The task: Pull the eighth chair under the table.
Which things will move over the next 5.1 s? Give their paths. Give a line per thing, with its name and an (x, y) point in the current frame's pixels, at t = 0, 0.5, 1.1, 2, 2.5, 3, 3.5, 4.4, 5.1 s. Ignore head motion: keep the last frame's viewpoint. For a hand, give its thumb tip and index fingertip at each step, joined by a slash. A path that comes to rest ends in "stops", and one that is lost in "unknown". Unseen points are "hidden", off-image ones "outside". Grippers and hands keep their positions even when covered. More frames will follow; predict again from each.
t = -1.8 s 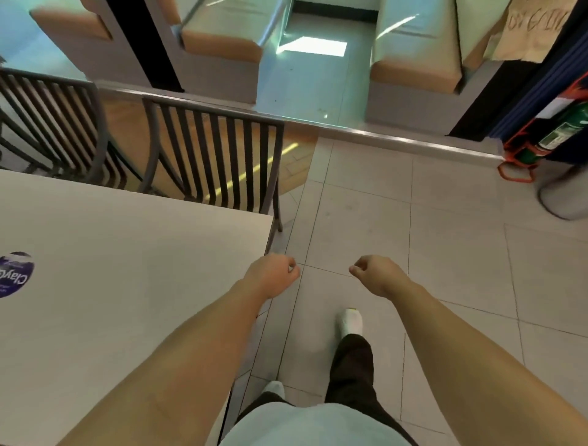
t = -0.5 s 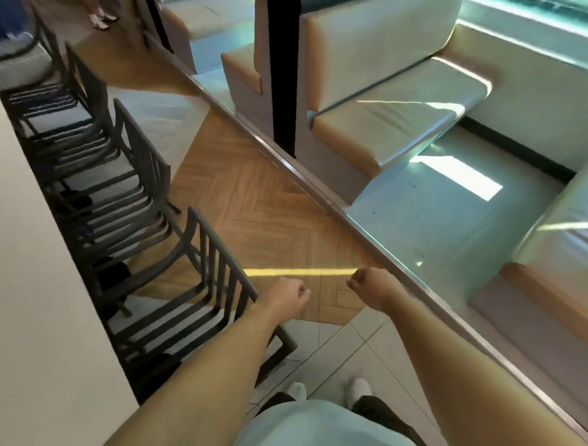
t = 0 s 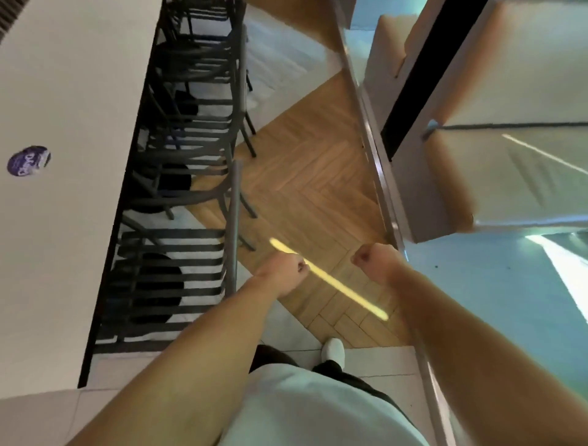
dark gray slatted armchair: (175, 271) (175, 271) (175, 271) (190, 258) (192, 263) (200, 248) (188, 250) (189, 259) (190, 260)
left hand: (306, 263)/(300, 269) (271, 221)/(268, 233) (214, 209)/(216, 219) (241, 274)/(220, 282) (229, 314)/(224, 312) (244, 289)/(240, 291) (222, 294)/(222, 295) (215, 309)/(215, 307) (226, 255)/(201, 278)
right hand: (353, 257)/(355, 262) (312, 203)/(313, 210) (227, 178)/(228, 179) (244, 210)/(233, 206) (237, 209)/(235, 212) (242, 187)/(236, 195) (224, 190)/(222, 195) (224, 201)/(221, 205) (229, 206)/(221, 204)

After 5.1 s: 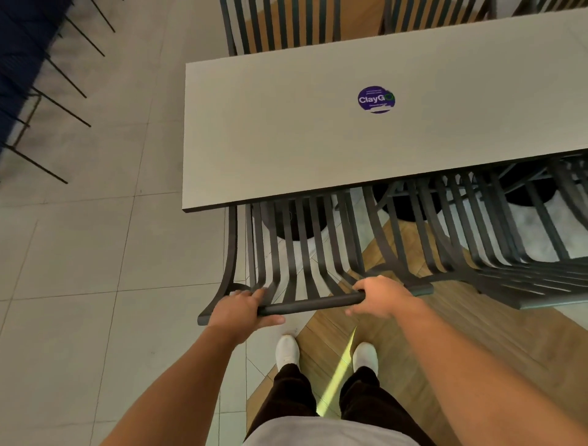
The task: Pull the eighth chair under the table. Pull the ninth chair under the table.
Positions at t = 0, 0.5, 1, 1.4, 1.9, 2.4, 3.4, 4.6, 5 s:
dark gray slatted armchair: (482, 235) (482, 235) (482, 235) (493, 246) (478, 247) (480, 244) (485, 231) (499, 227) (499, 226)
left hand: (283, 317)/(265, 287) (376, 269)/(369, 254) (527, 288)/(510, 277) (549, 273)/(530, 265) (569, 275)/(537, 274) (562, 300)/(552, 294) (551, 262)/(545, 253) (561, 260)/(554, 252) (557, 261)/(550, 254)
right hand: (348, 310)/(355, 296) (464, 287)/(465, 285) outside outside outside outside outside outside outside

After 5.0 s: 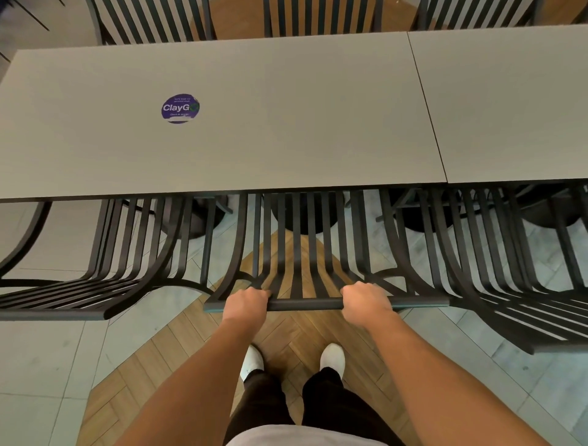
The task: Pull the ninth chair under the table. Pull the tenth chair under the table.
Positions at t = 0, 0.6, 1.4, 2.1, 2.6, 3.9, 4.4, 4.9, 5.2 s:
dark gray slatted armchair: (505, 262) (505, 262) (505, 262) (505, 262) (506, 259) (508, 248) (517, 248) stops
left hand: (259, 302)/(270, 293) (317, 277)/(303, 274) (534, 304)/(507, 299) outside/(572, 305) outside/(586, 327) (563, 301)/(560, 284) (568, 301)/(564, 281) outside outside
right hand: (348, 303)/(346, 298) (370, 273)/(379, 274) outside outside outside outside outside outside outside

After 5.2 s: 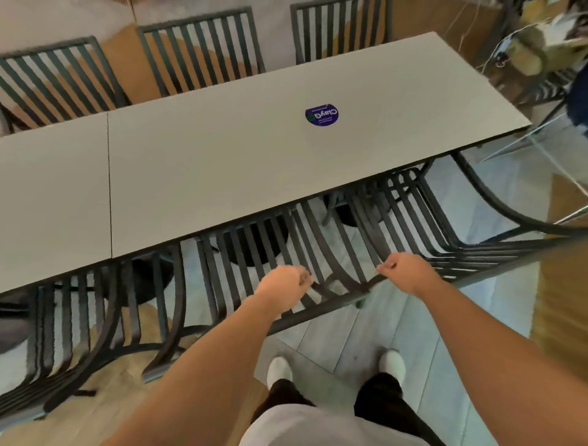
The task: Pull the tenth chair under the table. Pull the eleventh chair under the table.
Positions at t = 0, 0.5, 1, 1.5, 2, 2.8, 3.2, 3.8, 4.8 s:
dark gray slatted armchair: (432, 225) (432, 225) (432, 225) (433, 232) (451, 222) (459, 209) (466, 203) outside outside
left hand: (310, 276)/(304, 282) (433, 258)/(423, 269) (461, 253)/(447, 258) (474, 279)/(464, 264) (483, 263)/(474, 250) (480, 247)/(468, 237) (525, 229)/(477, 229) (544, 157)/(523, 167) (557, 67)/(546, 82)
right hand: (380, 266)/(389, 274) (494, 245)/(504, 252) (518, 245)/(519, 246) (529, 266)/(515, 249) (539, 246)/(534, 241) (529, 231)/(524, 228) (548, 225)/(525, 218) (580, 152)/(577, 157) (576, 65)/(576, 71)

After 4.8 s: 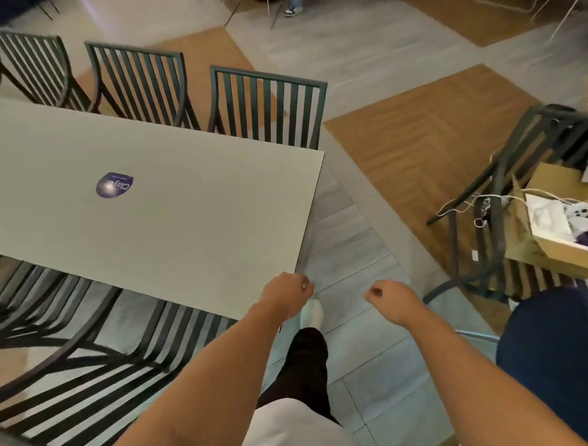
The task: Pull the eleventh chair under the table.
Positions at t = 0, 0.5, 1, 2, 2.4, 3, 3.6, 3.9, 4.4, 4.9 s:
dark gray slatted armchair: (266, 109) (266, 109) (266, 109) (266, 109) (266, 109) (266, 109) (264, 115) (263, 125) (259, 131) (255, 135)
left hand: (311, 283)/(303, 291) (336, 164)/(330, 174) (348, 104)/(346, 117) (286, 37)/(286, 49) (267, 46)/(273, 54) (273, 48)/(274, 57) (289, 70)/(287, 83) (294, 85)/(290, 94) (297, 90)/(290, 99) (287, 91)/(281, 99)
right hand: (365, 294)/(373, 301) (377, 168)/(382, 176) (384, 100)/(392, 103) (297, 24)/(302, 29) (264, 37)/(268, 41) (253, 41)/(250, 48) (253, 61)/(243, 74) (251, 71)/(247, 77) (244, 76)/(242, 81) (234, 78)/(234, 85)

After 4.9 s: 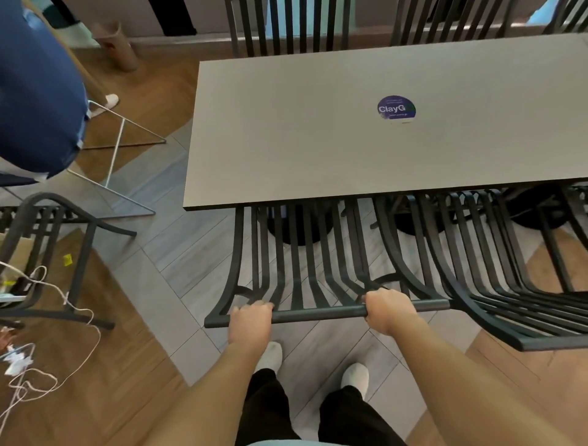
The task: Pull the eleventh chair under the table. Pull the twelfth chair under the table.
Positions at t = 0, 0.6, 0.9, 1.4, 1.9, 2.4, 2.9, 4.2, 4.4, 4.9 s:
dark gray slatted armchair: (311, 267) (301, 266) (299, 265) (292, 262) stops
dark gray slatted armchair: (487, 267) (487, 267) (487, 267) (487, 267) (487, 267) (487, 267) (487, 267) (510, 264) (510, 254) (507, 251)
left hand: (262, 313)/(271, 296) (244, 313)/(257, 302) (239, 312)/(254, 295) (308, 317)/(296, 282) (420, 287)/(410, 289) (489, 276)/(474, 283) outside/(571, 314) (558, 326)/(557, 310) (557, 307)/(556, 293) (547, 288)/(548, 275)
right hand: (369, 309)/(367, 306) (357, 310)/(355, 308) (346, 312)/(352, 310) (340, 308)/(354, 296) (508, 300)/(515, 307) (584, 302)/(585, 312) outside outside outside outside

